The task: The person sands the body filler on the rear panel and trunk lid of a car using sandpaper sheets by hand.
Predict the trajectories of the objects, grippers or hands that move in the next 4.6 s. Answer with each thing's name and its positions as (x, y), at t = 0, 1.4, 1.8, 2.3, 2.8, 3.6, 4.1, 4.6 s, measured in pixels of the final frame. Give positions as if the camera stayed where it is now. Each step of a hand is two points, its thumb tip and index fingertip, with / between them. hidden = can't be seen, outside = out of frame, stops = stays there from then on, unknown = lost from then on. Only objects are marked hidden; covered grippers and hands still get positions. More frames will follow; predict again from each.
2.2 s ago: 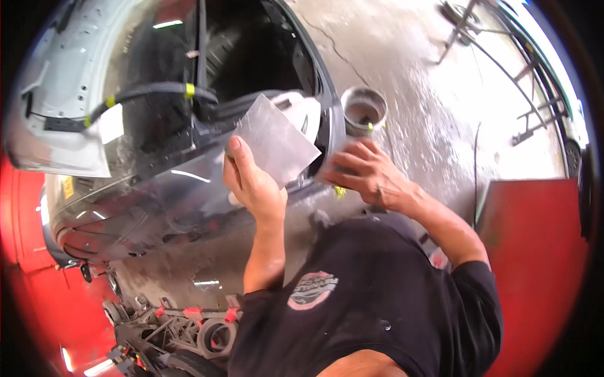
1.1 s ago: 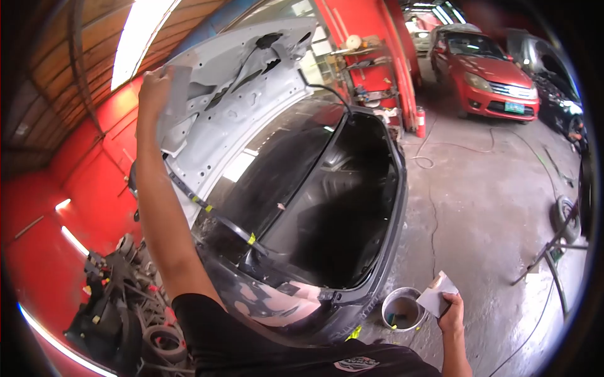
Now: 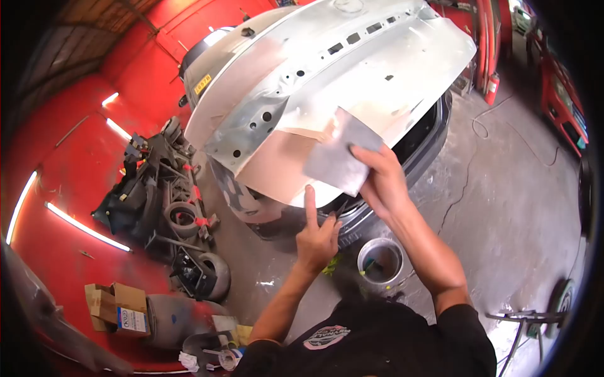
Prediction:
square metal spreader with pink filler on its edge: (343, 152) (296, 133) (306, 134) (307, 117) (316, 125) (321, 116) (335, 159) (354, 159)
white car trunk lid with pink filler patches: (335, 90) (349, 124) (351, 123) (355, 116) (354, 113) (353, 98) (347, 120) (344, 115)
left hand: (338, 221)/(333, 214) (348, 250)/(348, 242) (349, 251)/(344, 243) (349, 250)/(344, 245) (350, 251)/(346, 245) (351, 251)/(346, 246) (348, 251)/(347, 247) (271, 195)/(281, 186)
right hand: (356, 147)/(345, 131) (299, 127)/(294, 131) (317, 130)/(312, 135) (309, 109)/(304, 115) (329, 121)/(324, 130) (336, 107)/(336, 117) (345, 155)/(337, 150) (367, 162)/(357, 154)

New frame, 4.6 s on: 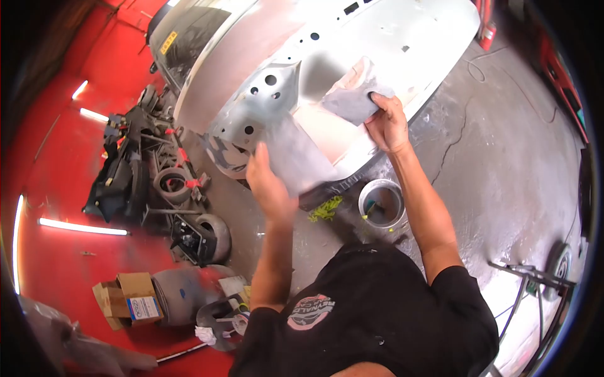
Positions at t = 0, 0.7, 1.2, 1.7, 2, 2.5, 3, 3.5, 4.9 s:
square metal filler spreader, mostly clean: (297, 157) (306, 102) (275, 126) (298, 123) (298, 122) (306, 133) (326, 149) (340, 162) (340, 165)
square metal spreader with pink filler on its edge: (357, 93) (326, 99) (344, 88) (367, 91) (345, 120) (364, 144) (349, 127) (282, 103) (279, 116)
white car trunk lid with pink filler patches: (335, 52) (335, 52) (335, 52) (331, 35) (329, 40) (333, 60) (327, 81) (317, 87) (313, 92)
left hand: (259, 146)/(270, 133) (281, 88)/(274, 78) (243, 109)/(252, 103) (274, 110)/(279, 97) (276, 116)/(282, 100) (276, 123)/(283, 109) (312, 147)/(309, 142) (331, 150)/(317, 138) (331, 154)/(328, 153)
right hand: (374, 96)/(360, 87) (357, 128)/(335, 101) (362, 110)/(342, 83) (395, 107)/(371, 85) (369, 128)/(339, 115) (390, 166)/(368, 158) (360, 137)/(349, 122) (279, 115)/(285, 92) (279, 130)/(279, 108)

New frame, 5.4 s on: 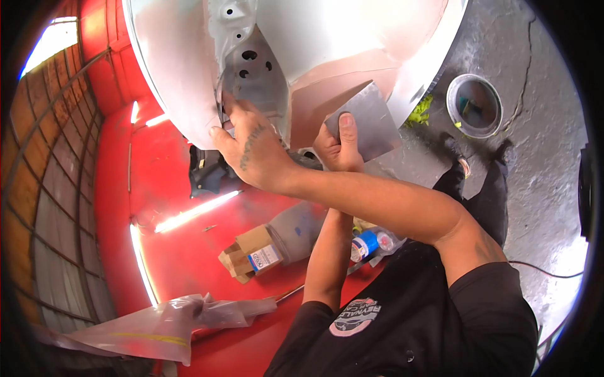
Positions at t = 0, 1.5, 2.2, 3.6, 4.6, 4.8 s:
square metal filler spreader, mostly clean: (366, 123) (364, 124) (303, 149) (109, 217) (97, 237) (99, 238)
square metal spreader with pink filler on its edge: (222, 104) (219, 123) (246, 55) (92, 149) (78, 117) (75, 111)
white car trunk lid with pink filler patches: (293, 28) (286, 34) (198, 22) (97, 179) (114, 155) (115, 156)
left hand: (344, 117)/(344, 106) (344, 114)/(352, 115) (271, 150)/(288, 138) (101, 223)/(108, 206) (106, 241)/(109, 225) (109, 242)/(111, 226)
right hand: (216, 127)/(219, 95) (208, 149)/(214, 139) (264, 54)/(233, 24) (91, 123)/(104, 145) (80, 95)/(94, 110) (78, 87)/(91, 103)

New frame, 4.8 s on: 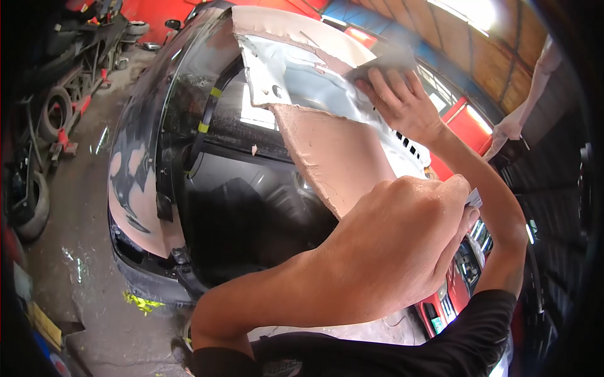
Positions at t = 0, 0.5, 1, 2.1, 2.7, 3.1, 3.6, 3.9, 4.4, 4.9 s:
square metal filler spreader, mostly clean: (474, 199) (475, 203) (466, 218) (452, 231) (434, 230) (419, 187) (417, 177) (414, 173) (409, 186) (426, 241)
square metal spreader with pink filler on its edge: (379, 64) (395, 77) (403, 92) (420, 110) (437, 128) (462, 189) (441, 147) (457, 202) (446, 178) (382, 70)
white car trunk lid with pink filler patches: (368, 130) (379, 130) (399, 134) (452, 154) (456, 167) (438, 164) (438, 164) (438, 164) (438, 164) (407, 167)
left hand: (467, 222)/(446, 218) (469, 227)/(448, 222) (460, 229)/(452, 219) (451, 229)/(444, 203) (440, 213)/(418, 186) (426, 133)/(389, 127) (423, 127)/(394, 114) (415, 136)/(394, 130) (406, 151)/(394, 157) (433, 223)/(417, 223)
right hand: (385, 98)/(362, 79) (392, 106)/(375, 86) (398, 116)/(385, 97) (409, 130)/(401, 112) (429, 149)/(423, 130) (459, 213)/(475, 201) (440, 178)/(442, 155) (455, 219)/(469, 203) (443, 200)/(463, 191) (397, 87)/(401, 75)

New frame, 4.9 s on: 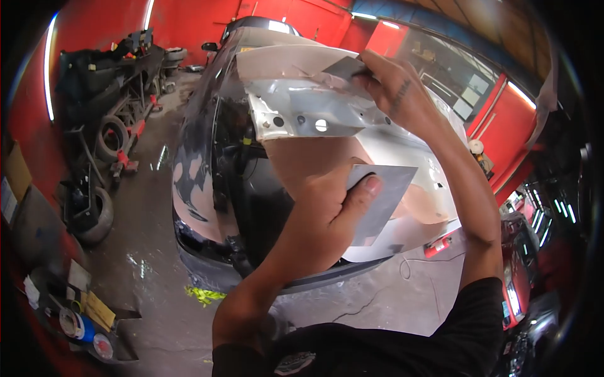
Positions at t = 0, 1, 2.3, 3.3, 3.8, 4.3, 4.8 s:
square metal spreader with pink filler on its edge: (347, 69) (322, 83) (326, 102) (335, 90) (325, 90) (328, 88) (341, 84)
white car trunk lid with pink filler patches: (368, 141) (340, 145) stops
left hand: (375, 180)/(374, 184) (377, 185)/(379, 187) (373, 186)/(375, 187) (372, 189)/(377, 187) stops
right hand: (365, 78)/(365, 68) (348, 87)/(340, 76) (354, 114)/(341, 104) (355, 97)/(349, 89) (343, 96)/(336, 90) (345, 98)/(341, 89) (358, 93)/(353, 82)

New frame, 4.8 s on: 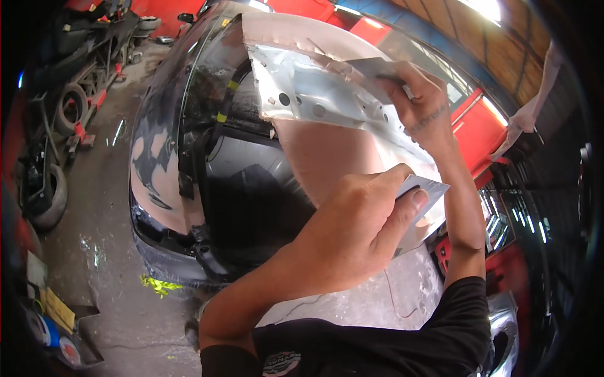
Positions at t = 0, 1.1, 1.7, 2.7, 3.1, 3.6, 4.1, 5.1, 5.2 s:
square metal filler spreader, mostly clean: (424, 196) (425, 199) (427, 198) (454, 167) (458, 171) (452, 180) (449, 192) (436, 196) (435, 196)
square metal spreader with pink filler on its edge: (370, 70) (372, 72) (378, 66) (370, 50) (385, 59) (394, 68) (405, 78) (418, 94) (419, 96)
white car trunk lid with pink filler patches: (368, 132) (369, 136) (375, 134) (362, 113) (373, 112) (385, 114) (399, 116) (447, 133) (448, 135)
left hand: (421, 197)/(414, 196) (421, 198)/(415, 194) (425, 198)/(412, 200) (447, 186)/(422, 181) (451, 190)/(429, 182) (451, 189)/(432, 187) (441, 197)/(436, 184) (436, 191)/(428, 174) (430, 194)/(424, 172)
right hand: (385, 84)/(385, 71) (372, 111)/(346, 91) (385, 99)/(367, 79) (380, 86)/(375, 77) (390, 95)/(378, 81) (395, 98)/(384, 83) (404, 108)/(396, 94) (411, 120)/(406, 102) (414, 122)/(409, 106)

